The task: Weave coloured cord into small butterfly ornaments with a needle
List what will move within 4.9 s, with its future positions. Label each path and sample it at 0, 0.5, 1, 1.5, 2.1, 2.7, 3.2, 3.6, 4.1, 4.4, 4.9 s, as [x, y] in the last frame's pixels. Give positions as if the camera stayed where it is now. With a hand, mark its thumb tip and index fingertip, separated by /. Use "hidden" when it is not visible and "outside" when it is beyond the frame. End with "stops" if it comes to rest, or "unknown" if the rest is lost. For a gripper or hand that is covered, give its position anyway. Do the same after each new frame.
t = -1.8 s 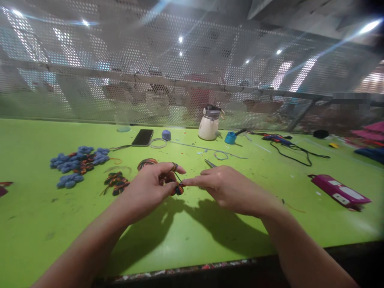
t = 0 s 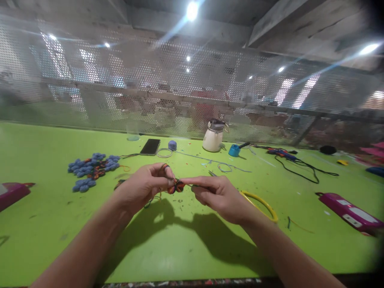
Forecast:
green-handled crochet hook: [193, 186] [193, 184] [193, 182] [194, 185] [194, 184] [197, 181] [201, 181] [201, 181] [200, 185] [194, 184] [196, 184]
left hand: [176, 185]/[174, 178] [181, 182]/[174, 153] [181, 184]/[181, 166] [184, 178]/[180, 159] [182, 186]/[187, 160] [183, 181]/[180, 158] [182, 180]/[181, 160] [182, 180]/[182, 162] [183, 181]/[184, 164] [184, 182]/[186, 166] [186, 184]/[186, 160]
right hand: [195, 192]/[179, 183] [192, 187]/[182, 177] [190, 185]/[182, 175] [191, 184]/[183, 174] [187, 188]/[182, 183] [196, 183]/[188, 170] [204, 183]/[192, 179] [201, 184]/[190, 181] [201, 187]/[191, 183] [194, 185]/[188, 181] [195, 184]/[187, 178]

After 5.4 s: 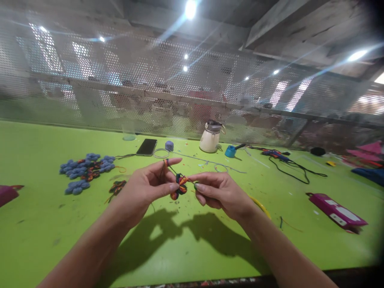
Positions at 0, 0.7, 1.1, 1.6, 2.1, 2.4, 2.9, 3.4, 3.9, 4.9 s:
multicoloured woven cord ornament: [179, 188] [179, 191] [178, 193] [179, 194] [180, 194] [182, 193] [182, 189] [186, 182] [183, 188] [184, 192]
left hand: [182, 184]/[181, 160] [182, 183]/[183, 161] [182, 184]/[183, 160] [183, 187]/[185, 160] [183, 187]/[187, 170] [187, 190]/[189, 169] [184, 189]/[196, 176] [187, 181]/[172, 153] [185, 183]/[171, 153] [187, 186]/[181, 160]
right hand: [196, 187]/[185, 179] [201, 190]/[187, 182] [202, 190]/[188, 184] [203, 191]/[189, 185] [201, 195]/[187, 187] [196, 188]/[184, 176] [191, 187]/[183, 180] [194, 180]/[187, 166] [199, 187]/[187, 178] [212, 198]/[187, 187]

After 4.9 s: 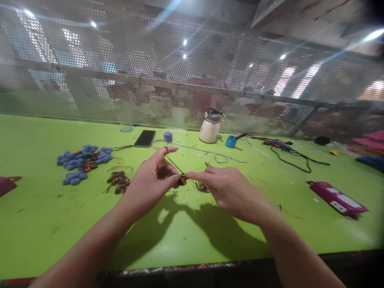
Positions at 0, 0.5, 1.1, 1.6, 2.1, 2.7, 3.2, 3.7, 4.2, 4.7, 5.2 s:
multicoloured woven cord ornament: [181, 182] [174, 170] [169, 176] [175, 179] [175, 174] [176, 175] [176, 174] [174, 174] [173, 173] [175, 175] [178, 178]
left hand: [183, 175]/[178, 150] [178, 169]/[171, 141] [173, 169]/[165, 143] [176, 175]/[180, 163] [177, 171]/[180, 157] [177, 174]/[187, 174] [174, 172]/[171, 155] [172, 175]/[170, 160] [171, 173]/[169, 165] [175, 171]/[174, 143] [180, 177]/[169, 140]
right hand: [210, 187]/[184, 176] [187, 175]/[177, 167] [196, 180]/[175, 170] [190, 183]/[174, 172] [189, 176]/[178, 167] [184, 177]/[175, 168] [191, 176]/[181, 161] [197, 176]/[185, 167] [196, 178]/[184, 175] [194, 179]/[185, 178] [188, 177]/[177, 164]

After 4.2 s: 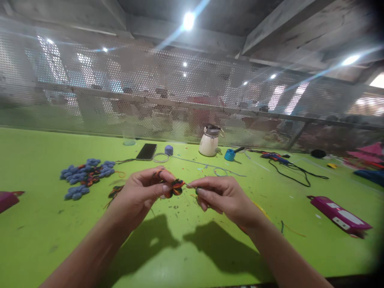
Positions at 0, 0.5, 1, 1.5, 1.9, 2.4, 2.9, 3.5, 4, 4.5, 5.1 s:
multicoloured woven cord ornament: [176, 188] [177, 189] [180, 193] [183, 191] [184, 187] [180, 190] [181, 194] [177, 192] [174, 198] stops
green-handled crochet hook: [197, 190] [194, 195] [190, 189] [192, 195] [192, 187] [191, 189] [190, 191] [190, 187] [190, 194] hidden hidden
left hand: [175, 188]/[173, 180] [178, 186]/[176, 158] [183, 192]/[172, 155] [182, 192]/[181, 161] [184, 187]/[180, 159] [183, 190]/[175, 155] [183, 196]/[178, 158] [178, 190]/[179, 169] [178, 193]/[180, 176] [181, 196]/[183, 178] [178, 193]/[181, 176]
right hand: [198, 193]/[186, 189] [195, 194]/[187, 192] [189, 192]/[179, 179] [186, 186]/[182, 183] [189, 182]/[186, 179] [188, 191]/[179, 181] [186, 193]/[177, 183] [190, 190]/[179, 180] [203, 198]/[180, 193] [208, 205]/[180, 194] [206, 201]/[180, 192]

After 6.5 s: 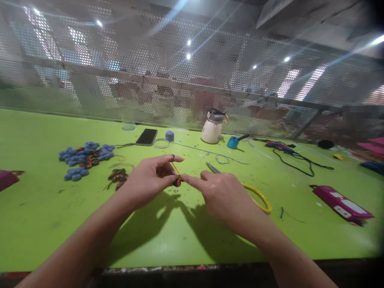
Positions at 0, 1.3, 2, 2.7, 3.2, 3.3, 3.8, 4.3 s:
multicoloured woven cord ornament: [178, 181] [168, 174] [174, 176] [175, 176] [177, 175] [177, 174] [177, 178] [179, 171]
left hand: [181, 178]/[183, 161] [171, 168]/[173, 157] [174, 171]/[174, 147] [182, 173]/[168, 136] [182, 175]/[177, 144] [182, 173]/[177, 142] [182, 176]/[179, 142] [182, 170]/[179, 144]
right hand: [207, 191]/[182, 177] [197, 182]/[174, 171] [189, 178]/[177, 167] [187, 180]/[177, 170] [188, 176]/[179, 168] [189, 177]/[180, 169] [187, 180]/[178, 173] [186, 172]/[182, 166]

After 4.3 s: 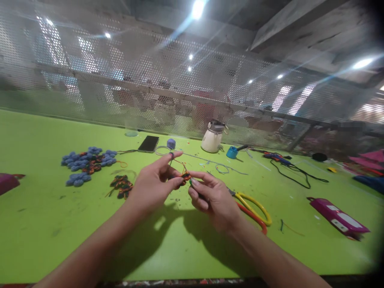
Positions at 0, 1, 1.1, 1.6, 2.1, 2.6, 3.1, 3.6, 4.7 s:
green-handled crochet hook: [191, 183] [198, 181] [199, 181] [202, 182] [202, 182] [196, 183] [195, 182] [200, 187] [203, 189]
left hand: [186, 179]/[183, 153] [184, 177]/[183, 156] [183, 177]/[182, 154] [181, 176]/[180, 154] [181, 177]/[181, 153] [185, 177]/[186, 163] [188, 182]/[189, 157] [189, 184]/[188, 156] [187, 184]/[187, 160]
right hand: [190, 180]/[186, 175] [198, 184]/[189, 175] [199, 185]/[190, 177] [204, 186]/[191, 180] [203, 186]/[192, 181] [197, 184]/[190, 179] [195, 181]/[186, 168] [198, 182]/[189, 177] [197, 180]/[198, 184]

